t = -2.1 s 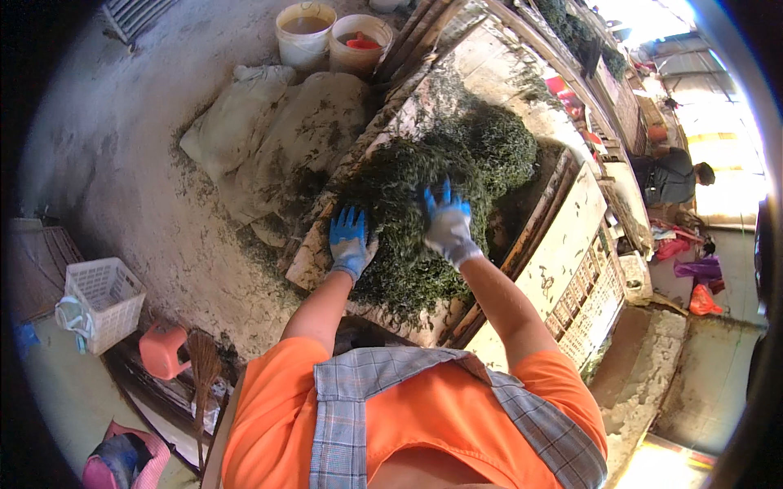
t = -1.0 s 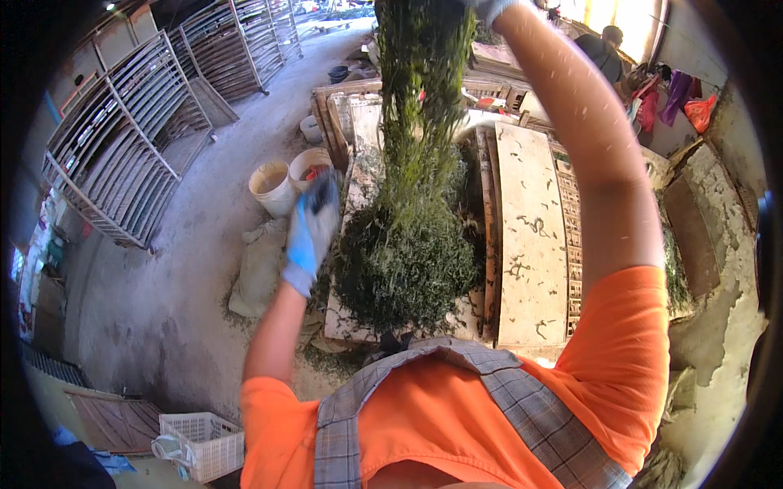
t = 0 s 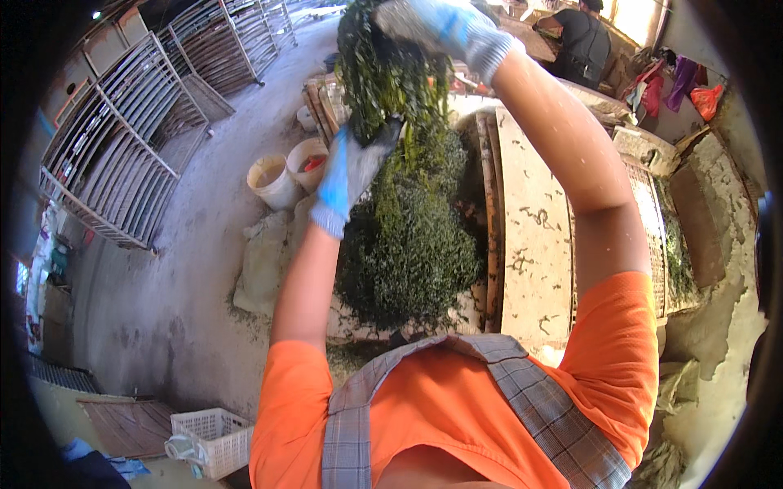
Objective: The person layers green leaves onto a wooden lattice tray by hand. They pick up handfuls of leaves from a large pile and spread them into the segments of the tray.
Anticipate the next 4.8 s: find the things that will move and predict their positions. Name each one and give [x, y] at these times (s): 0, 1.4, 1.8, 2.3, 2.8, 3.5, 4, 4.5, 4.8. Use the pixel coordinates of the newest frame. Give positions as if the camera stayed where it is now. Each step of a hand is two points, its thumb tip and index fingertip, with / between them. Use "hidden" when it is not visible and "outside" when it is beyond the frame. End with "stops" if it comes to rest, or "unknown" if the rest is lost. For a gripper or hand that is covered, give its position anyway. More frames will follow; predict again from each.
bunch of long green leaves: [391, 79] [289, 38] [324, 89] [416, 131] [680, 170] [587, 184] [576, 181] [570, 178] [563, 185]
left hand: [362, 139]/[377, 123] outside outside [411, 58]/[419, 50] [694, 131]/[692, 141] [564, 171]/[563, 172] [564, 166]/[557, 161] [564, 184]/[563, 177] [557, 161]/[553, 149]
right hand: [393, 10]/[395, 12] [414, 259]/[399, 238] [394, 140]/[391, 109] [451, 297]/[437, 283] [616, 253]/[608, 236] [608, 185]/[601, 180] [602, 186]/[601, 185] [582, 180]/[582, 181] [584, 190]/[584, 182]

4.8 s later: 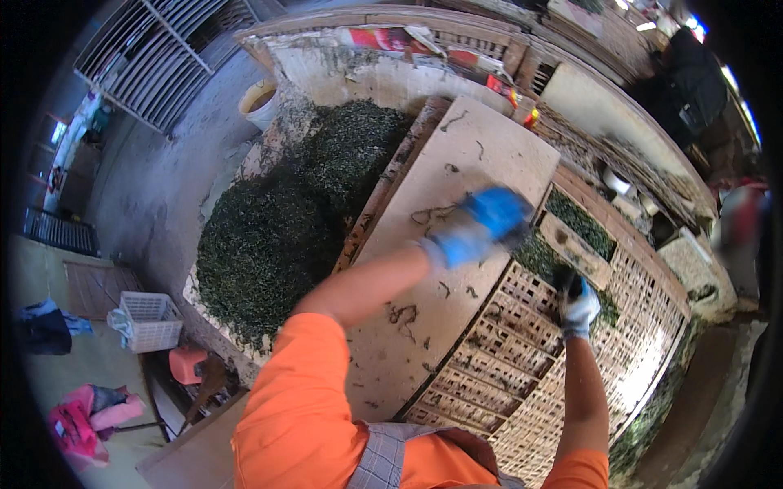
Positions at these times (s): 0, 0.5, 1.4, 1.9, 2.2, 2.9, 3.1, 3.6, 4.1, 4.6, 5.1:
bunch of long green leaves: [541, 259] [533, 252] [539, 253] [569, 276] [565, 279] [554, 268] [580, 284] [576, 280] [576, 285] [574, 282] [565, 263]
small clump of green leaves: hidden [367, 121] [463, 65] [569, 266] [563, 275] hidden hidden hidden hidden hidden hidden
left hand: [511, 233]/[520, 207] [365, 116]/[368, 111] [439, 52]/[467, 32] [533, 249]/[561, 239] [532, 296]/[552, 277] [484, 214]/[499, 197] [563, 236]/[568, 224] [538, 283]/[543, 262] [562, 280]/[577, 265] [541, 256]/[555, 249] [521, 252]/[535, 229]
right hand: [566, 286]/[575, 275] [568, 291]/[580, 281] [560, 273]/[566, 267] [590, 297]/[598, 277] [560, 300]/[579, 279] [509, 269]/[510, 245] [520, 283]/[522, 259] [551, 285]/[576, 277] [536, 284]/[553, 278] [570, 293]/[573, 277] [602, 291]/[596, 301]

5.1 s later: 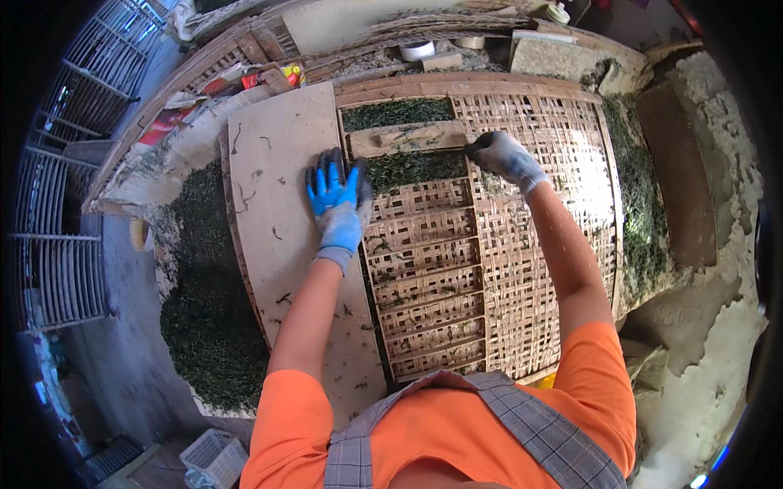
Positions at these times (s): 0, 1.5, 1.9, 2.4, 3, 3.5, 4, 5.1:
flat wooden block: [407, 138] [394, 165] [414, 167] stops
bunch of long green leaves: hidden hidden hidden [181, 303] [79, 368] [173, 376] hidden [162, 406]
left hand: [362, 181]/[357, 155] [377, 376]/[352, 351] [307, 394]/[297, 380] [282, 439]/[280, 433] [99, 380]/[94, 344] [137, 363]/[144, 361] unknown
right hand: [472, 148]/[477, 160] [406, 166]/[407, 146] [263, 368]/[239, 335] [191, 306]/[179, 299] unknown

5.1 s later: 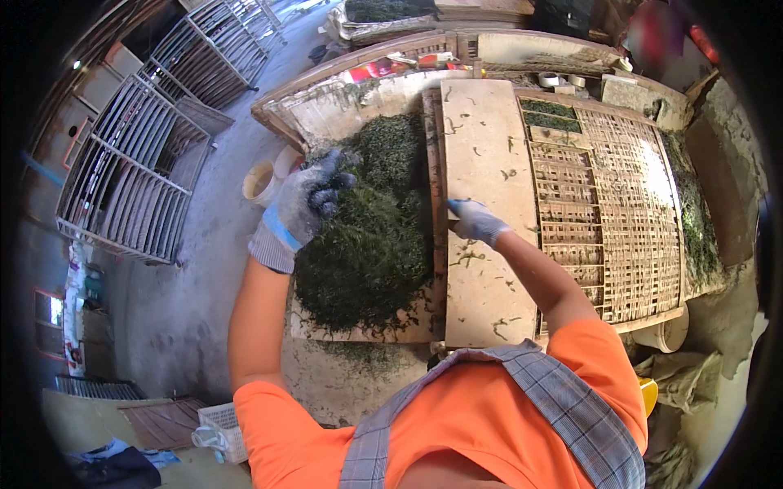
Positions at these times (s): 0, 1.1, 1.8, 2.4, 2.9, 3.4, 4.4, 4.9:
bunch of long green leaves: [352, 214] [563, 165] [545, 156] [542, 176] [539, 179] [533, 164] [553, 157] [553, 155]
small clump of green leaves: hidden hidden hidden hidden [375, 175] [389, 54] [552, 153] hidden
left hand: [328, 156]/[341, 158] [539, 167]/[537, 172] [525, 151]/[513, 130] [395, 139]/[374, 137] [374, 170]/[363, 169] [382, 53]/[385, 46] [541, 177]/[542, 162] [539, 177]/[537, 160]
right hand: [450, 222]/[445, 205] [578, 170]/[569, 163] [551, 162]/[555, 160] [568, 173]/[571, 166] [572, 181]/[574, 170] [558, 164]/[561, 161] [561, 187]/[557, 165] [563, 179]/[569, 163]

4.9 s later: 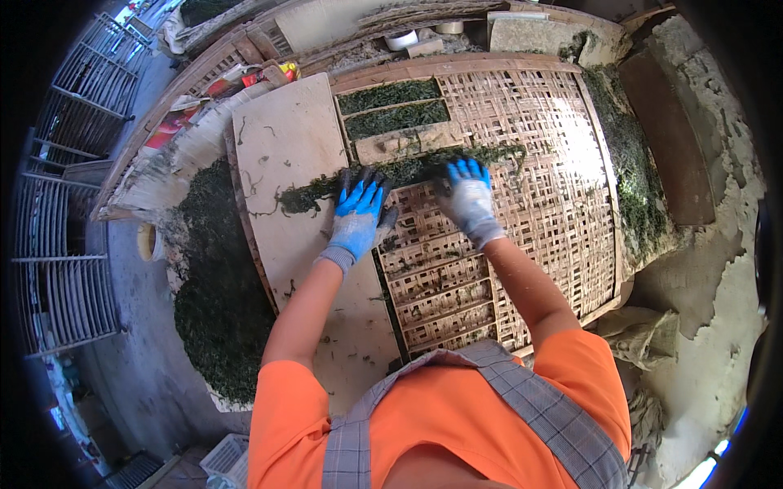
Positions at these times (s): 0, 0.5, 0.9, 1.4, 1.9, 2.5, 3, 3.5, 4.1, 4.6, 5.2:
flat wooden block: [410, 142] [410, 142] [410, 142] [410, 142] [410, 142] [410, 142] [410, 142] [395, 149] [394, 173] [413, 175] [413, 175]
bunch of long green leaves: [410, 170] [419, 170] [433, 168] [430, 170] [431, 168] [434, 167] [413, 172] [393, 163] stops
left hand: [388, 213]/[384, 186] [335, 196]/[326, 175] [387, 180]/[383, 158] [408, 199]/[412, 181] [405, 183]/[403, 168] [429, 171]/[428, 156] [379, 170]/[384, 161] [392, 208]/[387, 189] [356, 199]/[350, 185] [381, 378]/[369, 359] [310, 409]/[303, 399]
right hand: [433, 195]/[443, 165] [379, 213]/[370, 189] [459, 180]/[453, 166] [434, 201]/[419, 182] [425, 187]/[435, 160] [411, 196]/[428, 173] [430, 181]/[422, 174] [401, 142]/[401, 129] [410, 169]/[408, 160] [373, 336]/[363, 316] [236, 338]/[216, 314]

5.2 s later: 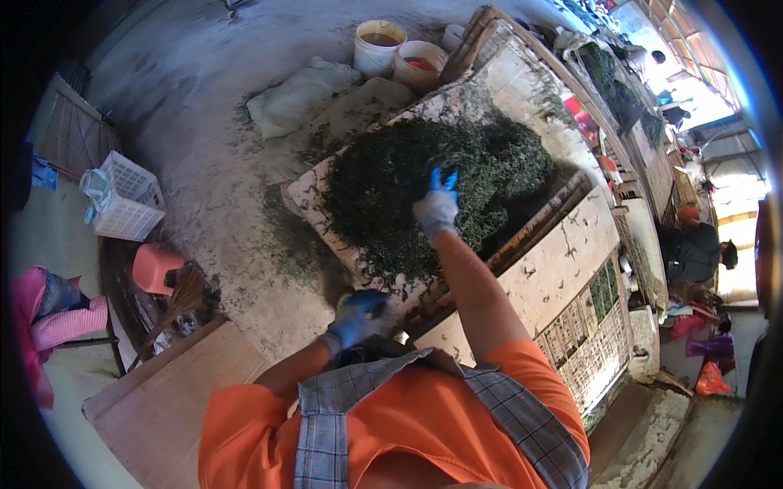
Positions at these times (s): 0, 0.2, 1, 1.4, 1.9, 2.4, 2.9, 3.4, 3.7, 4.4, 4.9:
bunch of long green leaves: [443, 169] [461, 161] [541, 76] [468, 173] [479, 154] outside [537, 106] [465, 168] [492, 71] [508, 136] [571, 345]
left hand: [386, 316]/[386, 301] [292, 287]/[292, 281] [513, 131]/[527, 132] [462, 128]/[477, 140] [493, 104]/[513, 124] unknown
right hand: [420, 203]/[438, 174] [448, 175]/[445, 160] [595, 43]/[597, 47] [447, 228]/[461, 196] [442, 184]/[460, 155] [427, 231]/[428, 227] [554, 71]/[549, 68] [448, 212]/[466, 177] [455, 164]/[453, 139] [526, 213]/[520, 207] [593, 332]/[588, 316]

